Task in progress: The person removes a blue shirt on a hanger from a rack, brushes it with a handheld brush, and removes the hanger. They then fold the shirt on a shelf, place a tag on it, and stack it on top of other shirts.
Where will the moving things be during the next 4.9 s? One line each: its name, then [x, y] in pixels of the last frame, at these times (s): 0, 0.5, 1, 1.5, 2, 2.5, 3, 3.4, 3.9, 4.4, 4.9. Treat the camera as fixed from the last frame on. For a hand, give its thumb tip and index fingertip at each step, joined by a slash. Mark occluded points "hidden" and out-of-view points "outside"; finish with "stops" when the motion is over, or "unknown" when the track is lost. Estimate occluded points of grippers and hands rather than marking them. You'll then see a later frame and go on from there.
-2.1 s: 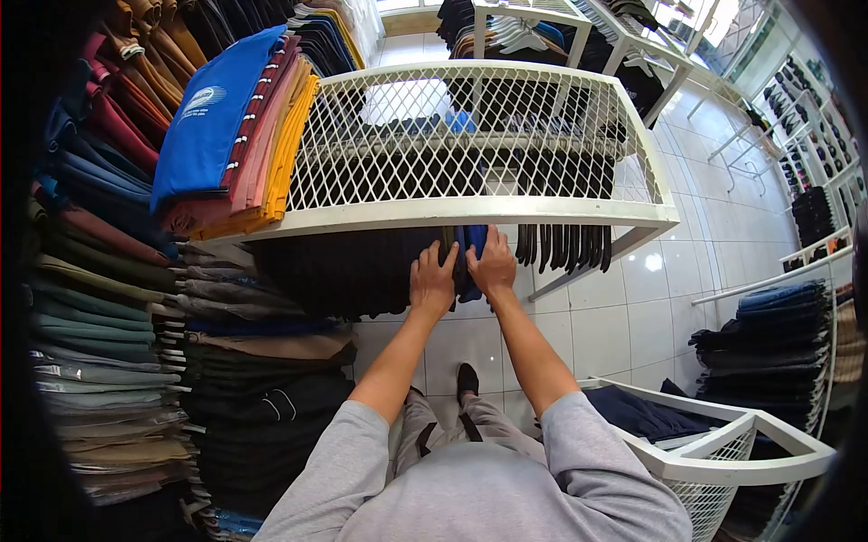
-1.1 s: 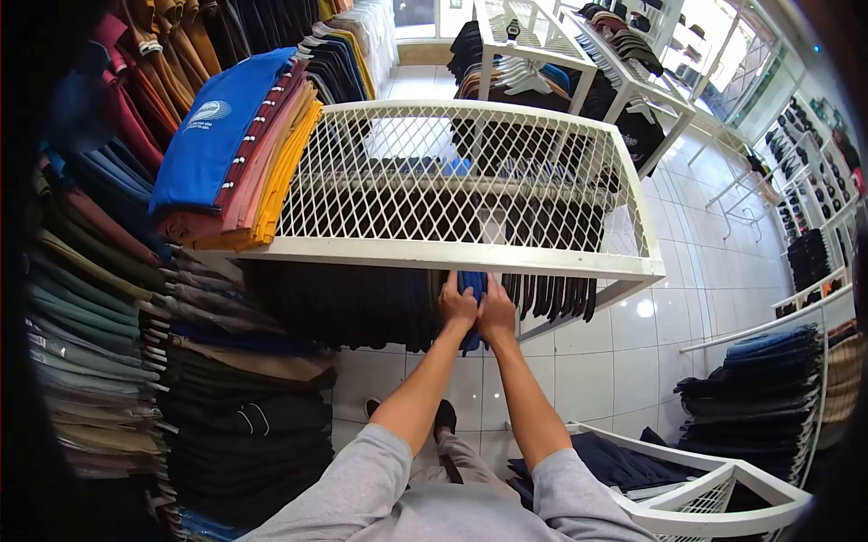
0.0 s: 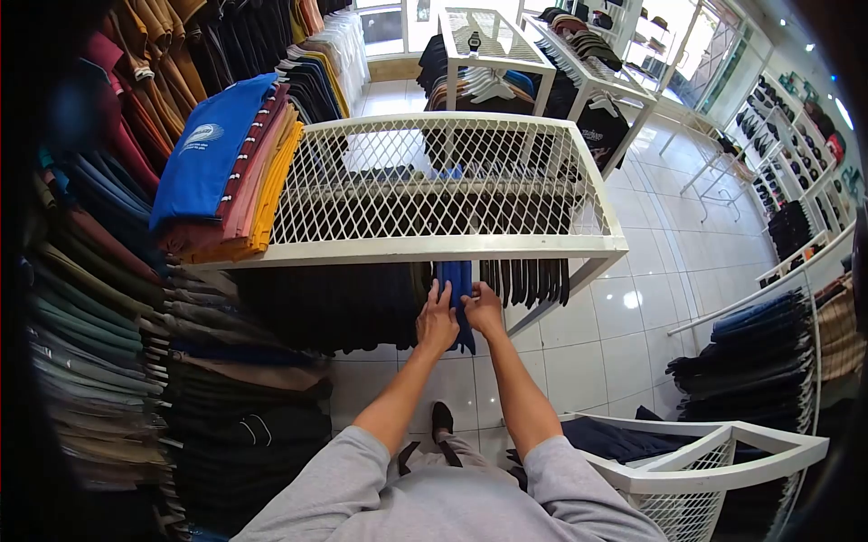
blue printed T-shirt: [461, 309] [466, 322] [473, 395] outside outside hidden hidden hidden hidden hidden outside
left hand: [452, 311]/[446, 281] [454, 340]/[451, 307] [452, 399]/[451, 362] outside unknown
right hand: [462, 298]/[472, 287] [474, 347]/[482, 335] [497, 445]/[504, 435] outside unknown

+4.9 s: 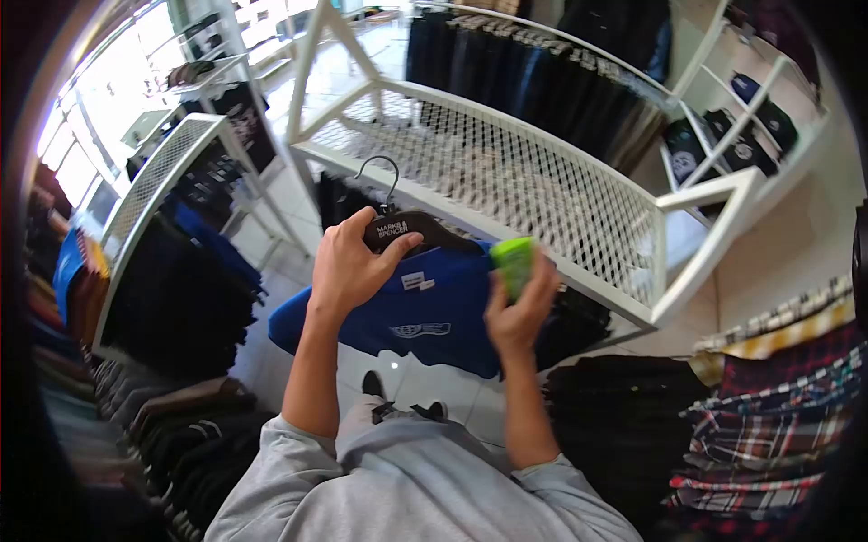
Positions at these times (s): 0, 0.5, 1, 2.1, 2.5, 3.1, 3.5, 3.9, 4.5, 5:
blue printed T-shirt: [414, 318] [268, 309] [168, 274] [138, 198] [146, 179] [147, 182] [142, 219] [167, 255] [211, 271] [326, 321]
black clothes hanger: [395, 228] [238, 229] [140, 235] [121, 194] [127, 182] [131, 179] [132, 213] [158, 257] [220, 295] [341, 358]
green handheld brush: [513, 264] [360, 221] [223, 192] [173, 135] [197, 118] [216, 118] [216, 165] [195, 221] [363, 251] [499, 322]
left hand: [414, 240]/[379, 243] [250, 233]/[234, 245] [147, 231]/[143, 245] [126, 187]/[122, 202] [133, 175]/[128, 189] [137, 172]/[131, 187] [138, 209]/[131, 224] [160, 259]/[160, 246] [212, 294]/[217, 278] [314, 350]/[337, 343]
right hand: [499, 273]/[542, 247] [347, 229]/[378, 195] [217, 203]/[229, 168] [167, 145]/[176, 123] [190, 129]/[198, 109] [210, 125]/[219, 106] [210, 171]/[221, 150] [193, 232]/[195, 201] [353, 255]/[372, 235] [487, 326]/[511, 307]

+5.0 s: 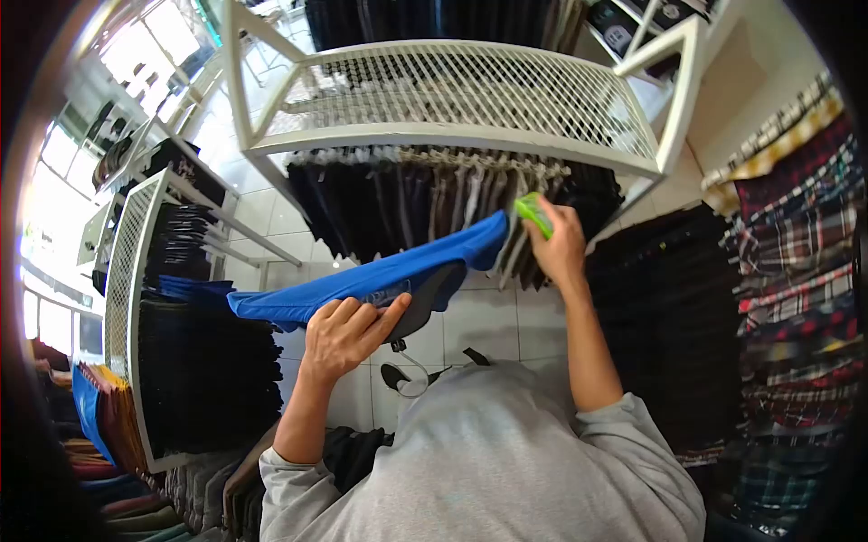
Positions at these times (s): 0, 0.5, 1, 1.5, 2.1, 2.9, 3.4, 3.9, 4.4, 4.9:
blue printed T-shirt: [380, 279] [512, 275] [528, 283] [500, 293] [505, 289] [489, 303] [491, 337] [439, 279] [374, 338] [417, 338]
black clothes hanger: [412, 309] [529, 307] [542, 312] [527, 326] [535, 316] [496, 328] [464, 283] [390, 248] [309, 281] [367, 287]
green handheld brush: [534, 214] [632, 245] [650, 259] [633, 250] [626, 266] [617, 248] [544, 303] [477, 326] [438, 283] [522, 230]
left hand: [379, 317]/[404, 293] [492, 314]/[532, 291] [507, 314]/[547, 291] [497, 328]/[530, 306] [503, 327]/[540, 302] [466, 333]/[497, 306] [477, 303]/[451, 270] [410, 239]/[412, 253] [296, 290]/[310, 315] [347, 288]/[365, 324]
right hand: [526, 222]/[540, 196] [624, 248]/[639, 231] [642, 261]/[658, 244] [627, 254]/[640, 234] [617, 280]/[634, 244] [615, 251]/[621, 232] [541, 346]/[530, 290] [465, 357]/[471, 298] [428, 306]/[433, 249] [496, 248]/[537, 194]

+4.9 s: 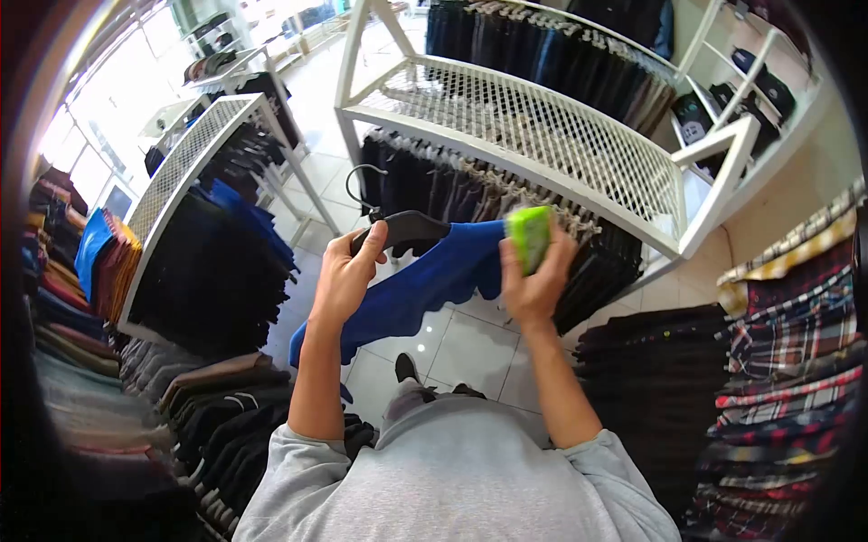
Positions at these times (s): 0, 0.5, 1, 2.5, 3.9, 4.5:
blue printed T-shirt: [414, 287] [484, 295] [515, 309] [523, 287] [475, 195] [458, 189]
black clothes hanger: [393, 230] [469, 232] [494, 239] [489, 251] [476, 227] [460, 217]
green handheld brush: [529, 237] [612, 281] [640, 287] [638, 289] [627, 247] [573, 213]
left hand: [379, 221]/[378, 262] [457, 223]/[444, 261] [482, 231]/[466, 267] [494, 263]/[501, 246] [452, 218]/[486, 208] [442, 211]/[471, 199]
right hand: [503, 243]/[551, 214] [591, 277]/[633, 269] [626, 283]/[672, 278] [630, 288]/[658, 279] [621, 243]/[644, 239] [563, 219]/[586, 203]

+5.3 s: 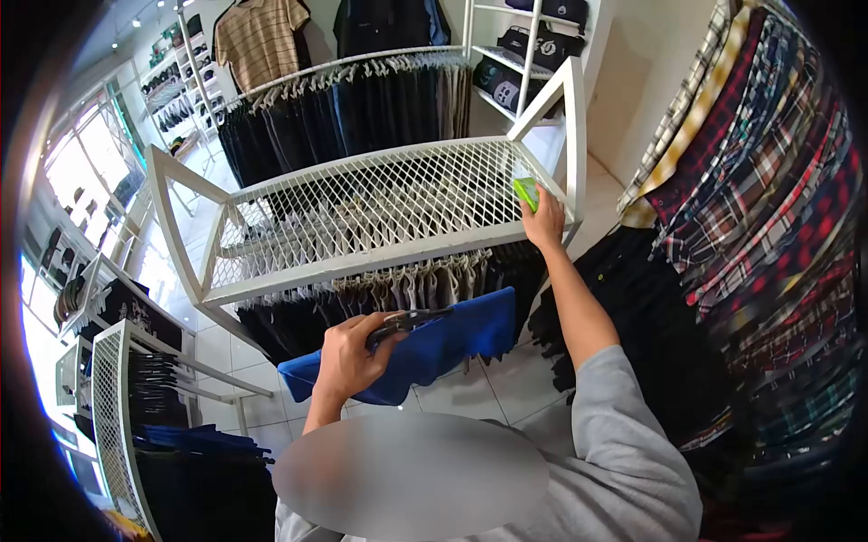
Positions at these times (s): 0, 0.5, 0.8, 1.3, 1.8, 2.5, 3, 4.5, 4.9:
blue printed T-shirt: [423, 350] [435, 374] [409, 396] [394, 464] [334, 465] [343, 325] [323, 268] [350, 213] [350, 213]
black clothes hanger: [400, 322] [408, 339] [360, 327] [298, 411] [267, 391] [328, 234] [336, 175] [348, 140] [352, 162]
left hand: [397, 336]/[400, 316] [425, 349]/[405, 335] [376, 343]/[341, 322] [331, 416]/[312, 417] [271, 422]/[252, 427] [259, 293]/[241, 295] [254, 242]/[228, 249] [293, 150]/[295, 167] [299, 160]/[293, 170]
right hand: [521, 202]/[535, 183] [485, 271]/[479, 254] [460, 348]/[451, 337] [384, 462]/[372, 446] [368, 365]/[354, 340] [416, 244]/[428, 235] [424, 210]/[451, 205] [360, 142]/[363, 132] [368, 156]/[375, 153]

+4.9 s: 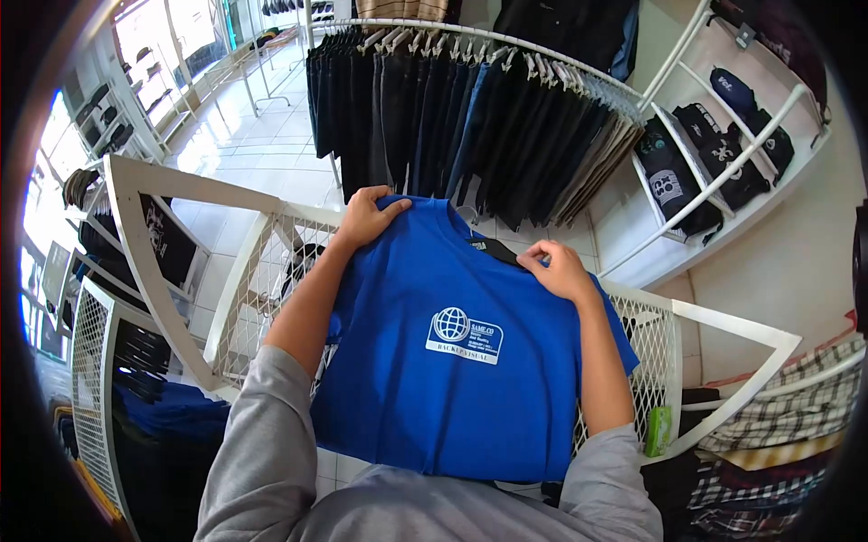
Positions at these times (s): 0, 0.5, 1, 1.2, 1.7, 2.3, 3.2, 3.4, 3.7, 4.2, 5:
blue printed T-shirt: [458, 339] [456, 343] [458, 341] [456, 341] [457, 341] [459, 344] [463, 355] [455, 352] [452, 349] [449, 351] [453, 375]
left hand: [409, 205]/[393, 209] [409, 201]/[395, 205] [407, 195]/[396, 203] [406, 195]/[396, 204] [407, 193]/[399, 204] [402, 190]/[393, 199] [446, 375]/[439, 341] [450, 412]/[438, 371] [442, 410]/[430, 377] [422, 412]/[411, 392] [422, 412]/[413, 403]
right hand: [519, 261]/[527, 253] [510, 215]/[519, 208] [484, 201]/[482, 187] [480, 227]/[479, 209] [478, 233]/[468, 219] [486, 254]/[495, 256] [603, 302]/[604, 298] [601, 306]/[597, 300] [627, 287]/[627, 282] [577, 306]/[584, 304] [478, 302]/[498, 314]

